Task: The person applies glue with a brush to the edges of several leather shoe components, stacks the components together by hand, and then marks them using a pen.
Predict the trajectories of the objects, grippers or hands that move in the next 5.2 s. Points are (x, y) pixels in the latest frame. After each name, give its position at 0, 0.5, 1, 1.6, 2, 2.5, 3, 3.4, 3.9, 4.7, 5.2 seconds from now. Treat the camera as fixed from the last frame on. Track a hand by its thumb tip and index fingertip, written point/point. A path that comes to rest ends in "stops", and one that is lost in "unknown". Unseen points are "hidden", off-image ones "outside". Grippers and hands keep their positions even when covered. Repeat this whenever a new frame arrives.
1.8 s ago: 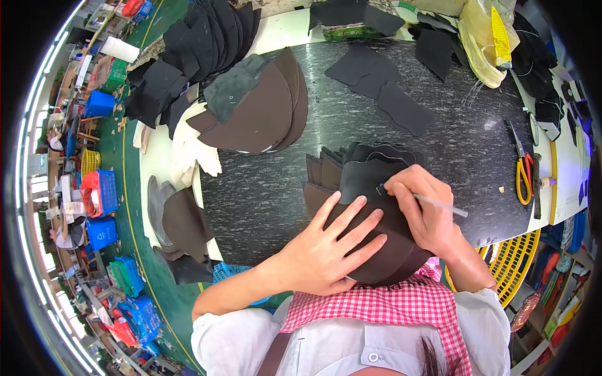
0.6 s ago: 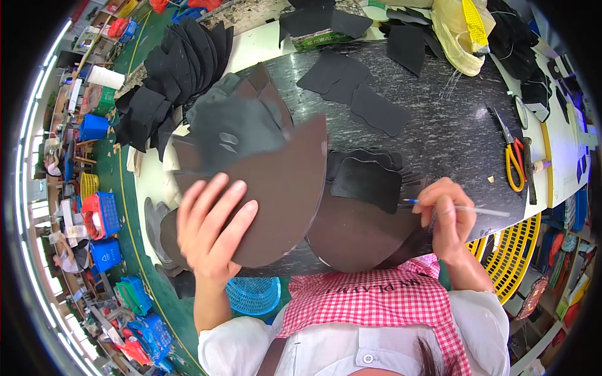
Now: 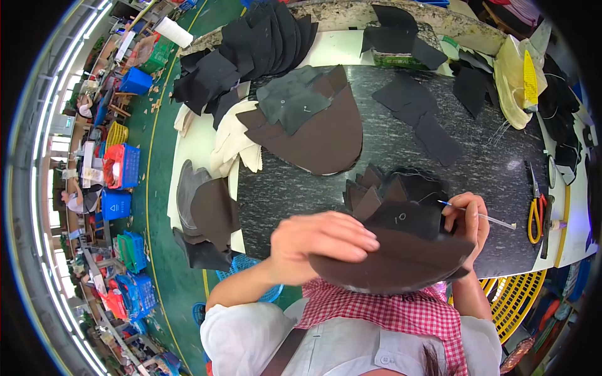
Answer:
marking pen with blue tip: (477, 215) (494, 217) (455, 250) (461, 245) (488, 238) (463, 230) (446, 218) (483, 154) (337, 85) (345, 87) (348, 124)
brown leather piece with black tab: (395, 249) (284, 143) (311, 125) hidden hidden hidden hidden hidden hidden hidden hidden
brown leather piece with black tab: hidden (398, 242) (410, 250) (326, 143) (326, 143) hidden hidden hidden hidden hidden hidden
brown leather piece with black tab: hidden hidden hidden (409, 243) (408, 245) (299, 129) stops
brown leather piece with black tab: hidden hidden hidden hidden hidden (400, 238) (398, 234) (415, 240) (328, 182) (326, 178) (329, 176)
left hand: (350, 282)/(367, 272) (265, 201)/(272, 172) (367, 295)/(405, 272) (367, 289)/(405, 259) (379, 273)/(410, 264) (376, 284)/(405, 244) (382, 282)/(410, 246) (369, 270)/(394, 242) (323, 219)/(328, 179) (329, 221)/(332, 180) (328, 210)/(334, 173)
right hand: (474, 201)/(452, 203) (480, 206)/(464, 208) (435, 230)/(434, 227) (433, 225)/(433, 223) (471, 223)/(459, 225) (439, 216)/(431, 218) (423, 201)/(420, 199) (459, 140)/(443, 151) (310, 97)/(313, 103) (314, 100)/(310, 97) (332, 128)/(308, 115)

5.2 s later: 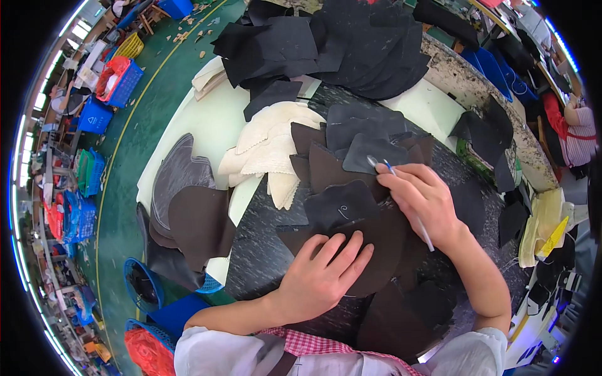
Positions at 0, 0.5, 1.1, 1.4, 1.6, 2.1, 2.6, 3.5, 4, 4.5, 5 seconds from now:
marking pen with blue tip: (411, 207) (432, 172) (444, 174) (527, 224) (478, 309) (443, 328) (447, 329) (441, 329) (470, 332) (445, 323) (489, 337)
brown leather piece with black tab: (350, 235) (349, 240) (347, 243) (359, 189) (353, 153) (353, 153) hidden hidden hidden hidden hidden
brown leather piece with black tab: hidden hidden hidden hidden (407, 321) (390, 317) (368, 214) hidden hidden hidden hidden
brown leather piece with black tab: hidden hidden hidden hidden hidden hidden hidden (405, 320) (406, 324) (420, 248) (420, 248)
brown leather piece with black tab: hidden hidden hidden hidden hidden hidden hidden hidden hidden (388, 307) (407, 355)
left hand: (337, 276)/(366, 247) (333, 283)/(367, 252) (333, 284)/(364, 253) (339, 262)/(365, 224) (353, 362)/(395, 335) (349, 348)/(388, 337) (359, 344)/(396, 314) (360, 350)/(397, 319) (358, 337)/(397, 326) (362, 350)/(395, 328) (374, 357)/(415, 356)
right hand: (388, 196)/(377, 172) (400, 163)/(394, 168) (424, 156)/(408, 163) (527, 209)/(506, 200) (468, 298)/(454, 300) (428, 309)/(428, 309) (440, 316)/(431, 316) (429, 313)/(428, 312) (471, 321)/(459, 318) (433, 307)/(430, 307) (491, 325)/(478, 319)

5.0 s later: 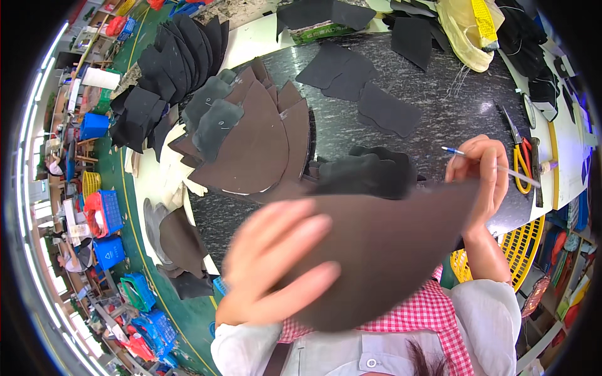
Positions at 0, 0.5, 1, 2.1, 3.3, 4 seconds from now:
marking pen with blue tip: (491, 166) (415, 187) (492, 166) (417, 192) (487, 183) (452, 193)
brown leather piece with black tab: (376, 246) (253, 151) hidden hidden hidden hidden
brown leather piece with black tab: hidden (364, 214) (295, 167) hidden hidden hidden
brown leather piece with black tab: hidden hidden hidden (363, 213) (272, 161) hidden
brown leather piece with black tab: hidden hidden hidden hidden (216, 238) (241, 152)
left hand: (325, 266)/(344, 244) (362, 273)/(371, 230) (234, 234)/(240, 212) (360, 271)/(374, 223) (266, 260)/(225, 233) (356, 270)/(378, 230)
right hand: (480, 151)/(455, 154) (381, 181)/(381, 181) (487, 149)/(463, 154) (387, 185)/(387, 183) (473, 169)/(454, 174) (437, 179)/(425, 182)

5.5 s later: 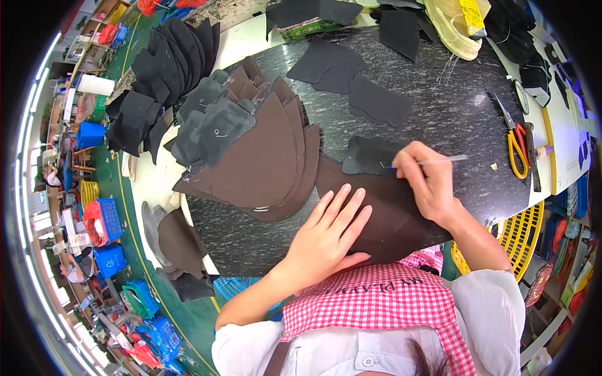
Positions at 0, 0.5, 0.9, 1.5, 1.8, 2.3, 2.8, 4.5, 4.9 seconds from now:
marking pen with blue tip: (426, 163) (502, 162) (424, 191) (485, 165) (408, 115) (235, 38) hidden hidden hidden
stack of brown and black leather pieces: (246, 146) (246, 146) (246, 146) (246, 146) (246, 146) (256, 148) (279, 194) (347, 217) (347, 237)
brown leather piece with black tab: (376, 197) (385, 187) (241, 153) (241, 153) hidden hidden hidden hidden hidden
brown leather piece with black tab: hidden (408, 229) (385, 217) (388, 222) (259, 168) (278, 164) hidden hidden hidden
left hand: (360, 256)/(367, 211) (332, 242)/(338, 188) (363, 261)/(373, 223) (358, 246)/(376, 222) (289, 228)/(271, 194) (304, 220)/(276, 185) (294, 237)/(214, 202) (307, 224)/(299, 183) (311, 211)/(323, 189)
right hand: (399, 159)/(397, 162) (491, 145)/(470, 143) (400, 186)/(399, 186) (476, 150)/(458, 147) (385, 100)/(380, 91) (229, 70)/(230, 62) (319, 166)/(307, 155) (361, 178)/(350, 152) (396, 232)/(379, 182)

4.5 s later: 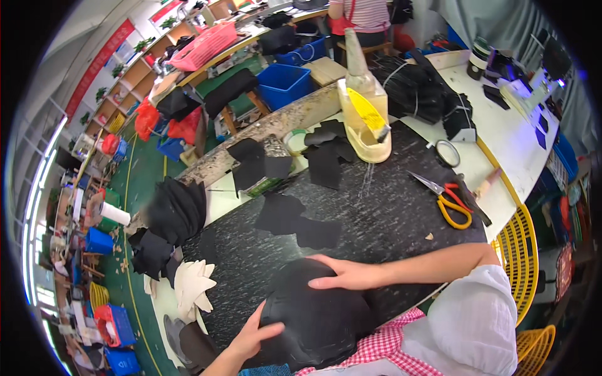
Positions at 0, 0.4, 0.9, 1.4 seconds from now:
stack of brown and black leather pieces: (315, 315) (314, 328) (377, 354) (414, 341)
left hand: (282, 324)/(276, 297) (282, 315)/(293, 299) (369, 329)/(370, 306) (414, 338)/(417, 298)
right hand: (308, 287)/(309, 267) (340, 317)/(330, 285) (404, 357)/(421, 308) (434, 339)/(442, 313)

